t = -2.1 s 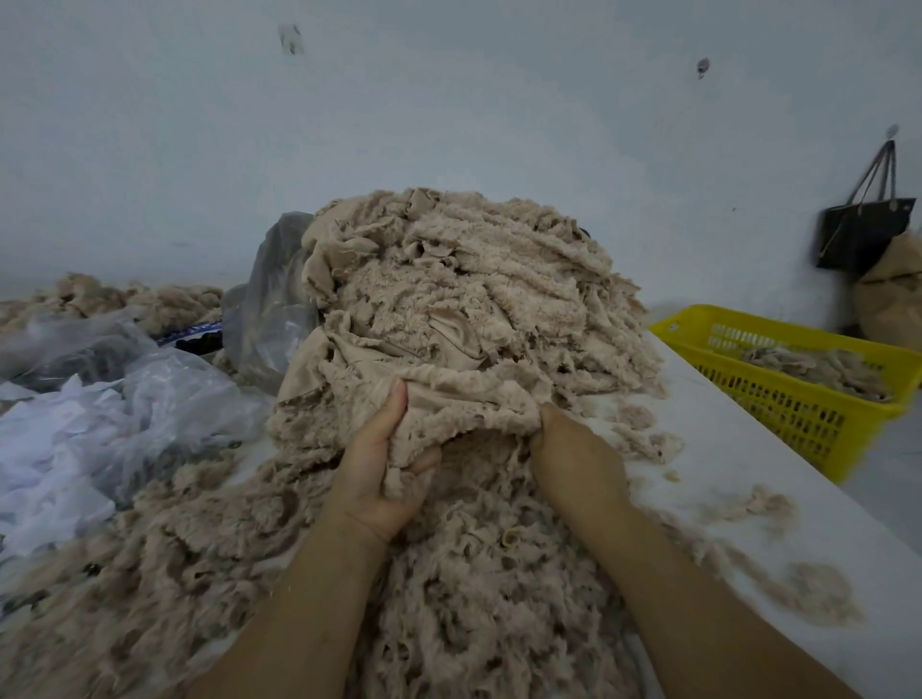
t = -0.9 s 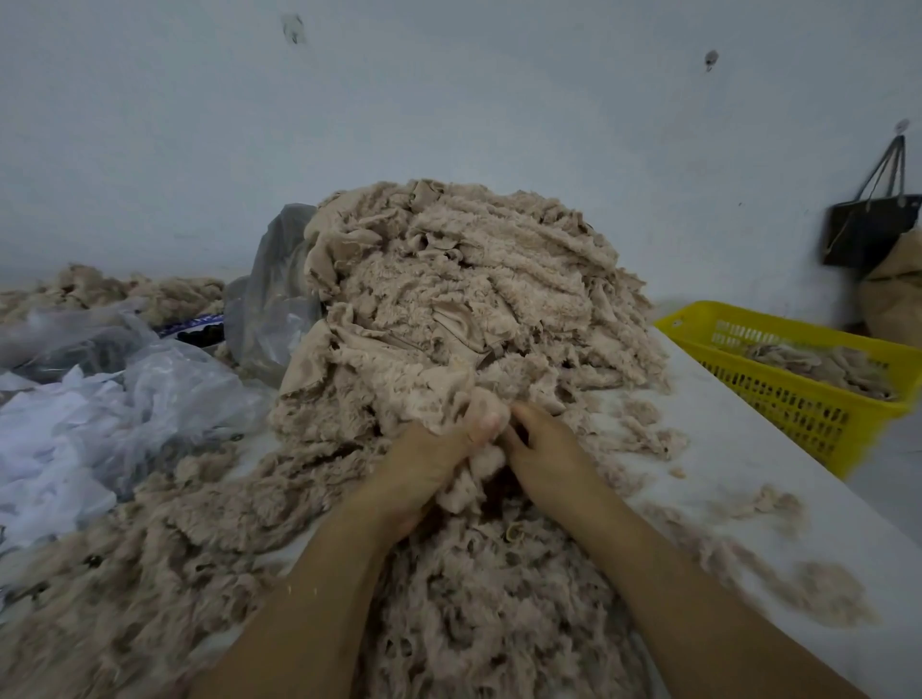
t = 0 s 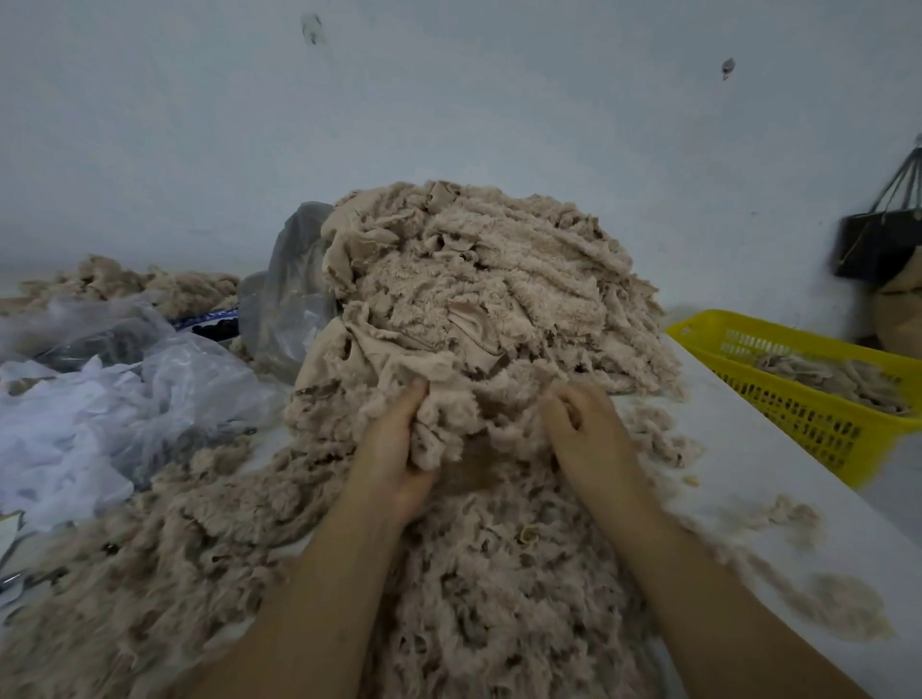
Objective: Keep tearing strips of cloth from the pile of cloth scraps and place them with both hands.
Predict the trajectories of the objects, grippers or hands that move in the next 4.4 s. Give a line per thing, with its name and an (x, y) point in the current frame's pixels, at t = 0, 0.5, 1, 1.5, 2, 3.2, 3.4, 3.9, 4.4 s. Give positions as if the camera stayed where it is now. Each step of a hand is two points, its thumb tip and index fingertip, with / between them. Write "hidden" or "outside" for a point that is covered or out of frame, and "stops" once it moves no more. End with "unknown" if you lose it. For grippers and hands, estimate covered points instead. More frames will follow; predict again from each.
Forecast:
beige cloth strip: (475, 411) (479, 425) (490, 409) (518, 427) (498, 419) (528, 406) (527, 406) (480, 421) (473, 408)
left hand: (431, 381)/(459, 379) (464, 388)/(482, 400) (385, 370)/(422, 366) (511, 436)/(539, 462) (471, 372)/(510, 415) (500, 388)/(519, 415) (533, 419)/(527, 449) (456, 387)/(472, 383) (441, 381)/(454, 367)
right hand: (544, 393)/(541, 422) (499, 419)/(524, 443) (569, 388)/(558, 402) (543, 392)/(530, 430) (487, 433)/(493, 442) (545, 380)/(528, 382) (533, 383)/(516, 391) (491, 418)/(487, 430) (516, 410)/(512, 422)

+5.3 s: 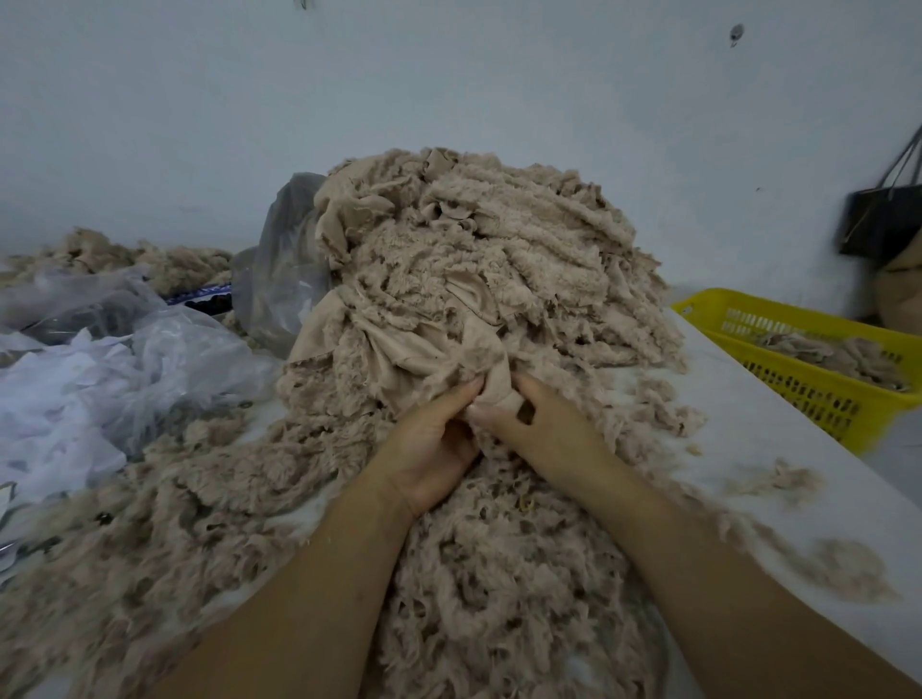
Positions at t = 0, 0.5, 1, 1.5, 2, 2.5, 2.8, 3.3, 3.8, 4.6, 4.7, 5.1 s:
beige cloth strip: (487, 375) (788, 323) hidden hidden hidden hidden hidden hidden hidden hidden hidden hidden
fluffy beige cloth scrap: hidden (520, 408) (493, 419) (503, 408) (516, 412) (535, 377) (470, 377) (459, 388) (507, 415) (489, 412) (487, 415) (467, 402)
left hand: (483, 379)/(506, 366) (379, 359)/(423, 367) (414, 354)/(430, 353) (491, 375)/(494, 407) (484, 358)/(499, 395) (493, 374)/(495, 389) (400, 342)/(425, 328) (420, 343)/(446, 339) (522, 386)/(519, 410) (498, 378)/(505, 366) (495, 372)/(497, 364) (458, 350)/(462, 353)
right hand: (470, 396)/(475, 383) (733, 322)/(663, 332) (507, 395)/(497, 398) (512, 368)/(513, 375) (547, 377)/(545, 370) (589, 363)/(579, 343) (573, 354)/(559, 365) (544, 350)/(545, 383) (535, 363)/(531, 378) (493, 374)/(518, 408) (496, 371)/(523, 408) (510, 362)/(519, 403)

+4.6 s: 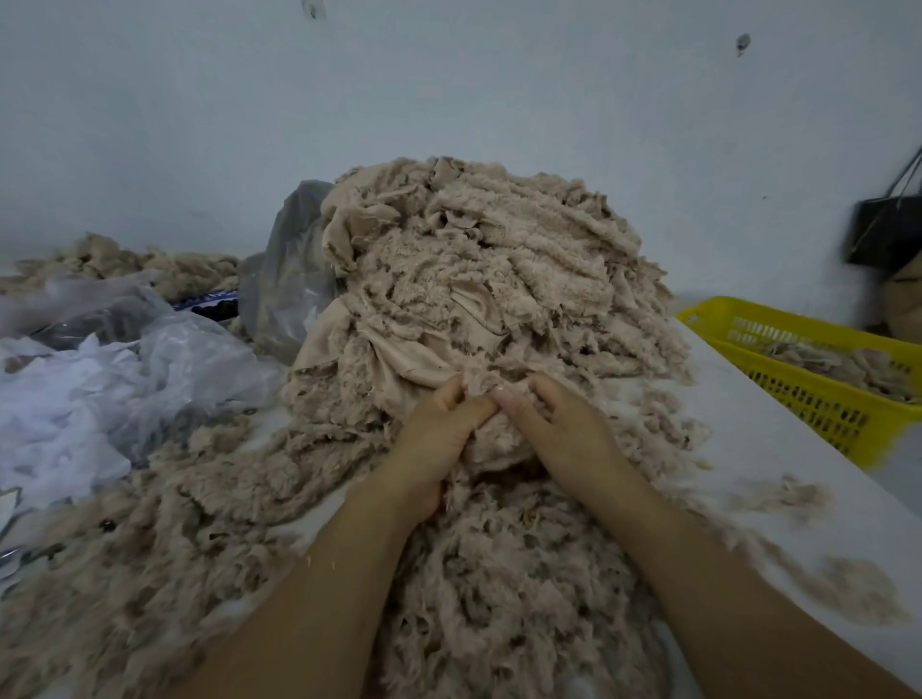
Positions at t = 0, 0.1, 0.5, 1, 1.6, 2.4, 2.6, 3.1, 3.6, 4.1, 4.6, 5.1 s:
fluffy beige cloth scrap: (494, 425) (492, 429) (472, 415) (553, 406) (490, 397) (484, 397) (525, 402) (444, 386) (452, 412) (451, 410) (434, 395) (430, 384)
left hand: (504, 391)/(511, 378) (500, 385)/(503, 376) (463, 362)/(468, 364) (507, 373)/(506, 376) (463, 368)/(485, 368) (480, 358)/(496, 352) (543, 426)/(543, 396) (430, 349)/(465, 345) (481, 368)/(520, 374) (466, 367)/(494, 354) (410, 349)/(463, 334) (404, 362)/(401, 374)
right hand: (499, 388)/(524, 421) (502, 385)/(528, 422) (516, 375)/(524, 416) (615, 343)/(597, 347) (525, 366)/(510, 373) (525, 426)/(502, 379) (539, 417)/(524, 407) (527, 388)/(504, 351) (469, 405)/(456, 372) (468, 414)/(473, 436) (515, 367)/(523, 408) (515, 373)/(537, 421)

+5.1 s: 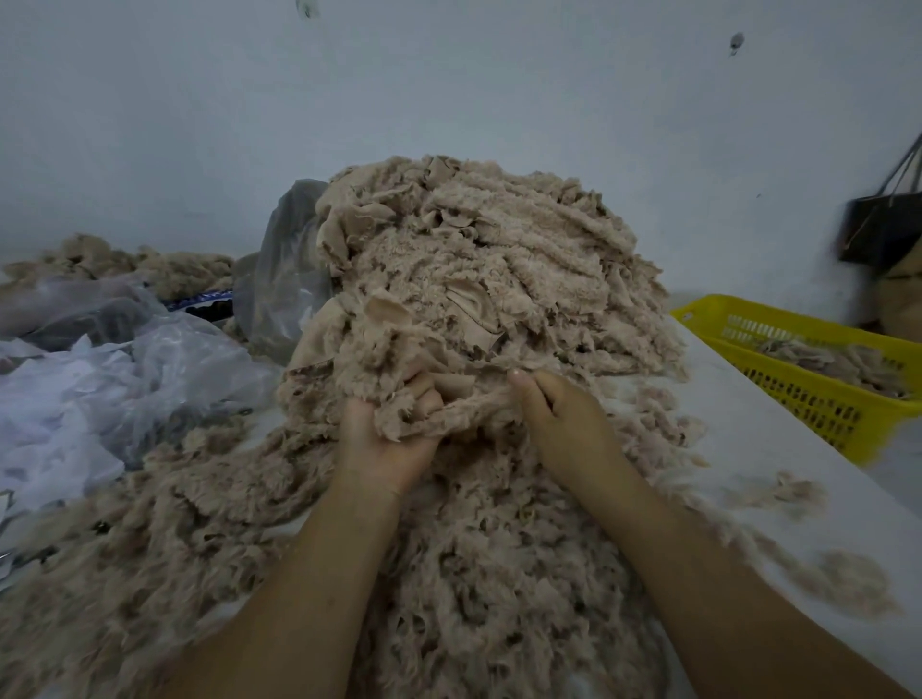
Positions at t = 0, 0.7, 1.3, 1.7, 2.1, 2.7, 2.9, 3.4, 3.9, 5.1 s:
fluffy beige cloth scrap: (425, 382) (502, 392) hidden hidden hidden hidden hidden hidden hidden hidden
long beige cloth strip: hidden hidden (433, 353) (468, 366) (497, 366) (472, 394) (481, 394) (472, 358) (472, 380) (485, 398)
left hand: (399, 359)/(396, 372) (498, 367)/(519, 366) (460, 395)/(453, 376) (542, 417)/(555, 420) (528, 417)/(526, 404) (371, 350)/(393, 344) (376, 351)/(400, 340) (468, 362)/(487, 367) (420, 356)/(436, 351) (400, 362)/(413, 353)
right hand: (509, 370)/(532, 418) (483, 390)/(467, 411) (551, 361)/(530, 385) (515, 385)/(496, 401) (581, 364)/(580, 366) (551, 364)/(560, 392) (575, 366)/(599, 393) (509, 365)/(509, 348) (519, 396)/(535, 407) (559, 401)/(548, 390)

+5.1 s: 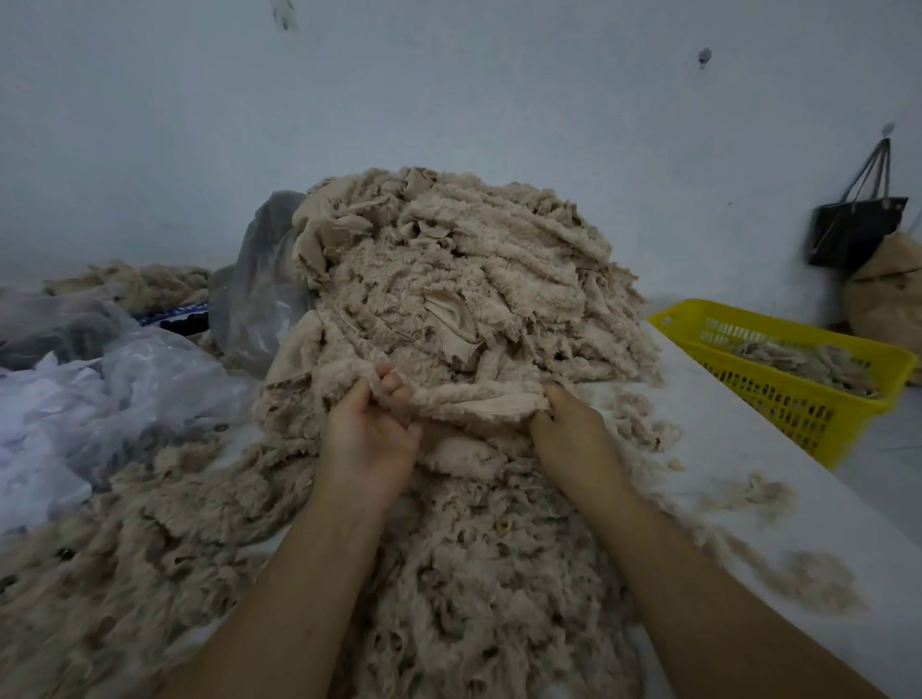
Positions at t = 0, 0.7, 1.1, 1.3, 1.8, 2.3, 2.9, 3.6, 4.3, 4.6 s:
long beige cloth strip: (464, 408) (493, 401) (475, 423) (472, 416) (470, 413) (479, 419) (515, 441) (469, 414) (463, 398) (476, 398)
left hand: (377, 373)/(389, 364) (493, 392)/(494, 425) (405, 366)/(403, 371) (424, 386)/(439, 374) (468, 390)/(471, 398) (450, 376)/(470, 383) (505, 407)/(517, 428) (514, 446)/(519, 466) (438, 392)/(457, 388) (479, 402)/(503, 432)
right hand: (537, 409)/(526, 398) (539, 415)/(517, 400) (582, 396)/(571, 412) (520, 409)/(549, 366) (474, 393)/(502, 435) (503, 390)/(509, 422) (587, 363)/(577, 366) (476, 398)/(492, 421) (481, 388)/(477, 389) (462, 399)/(477, 414)

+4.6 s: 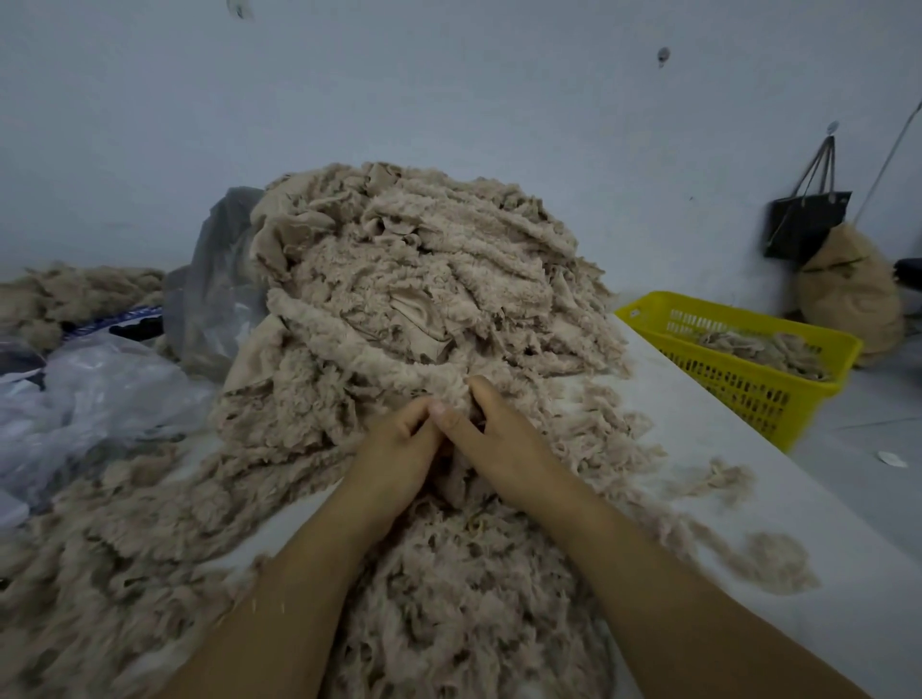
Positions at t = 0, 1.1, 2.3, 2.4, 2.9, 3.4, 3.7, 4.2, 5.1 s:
long beige cloth strip: (444, 396) (442, 418) (446, 420) (439, 413) (512, 407) (507, 375) (451, 397) (456, 419) (459, 413)
left hand: (447, 400)/(470, 430) (429, 379)/(438, 402) (440, 384)/(469, 397) (411, 376)/(447, 386) (342, 357)/(430, 373) (452, 407)/(467, 408) (388, 375)/(420, 371) (393, 355)/(450, 371) (437, 399)/(443, 417)
right hand: (427, 398)/(443, 412) (462, 383)/(440, 406) (442, 383)/(427, 415) (432, 388)/(424, 411) (543, 337)/(517, 354) (580, 338)/(555, 332) (545, 352)/(537, 360) (435, 411)/(422, 415) (473, 403)/(468, 412)

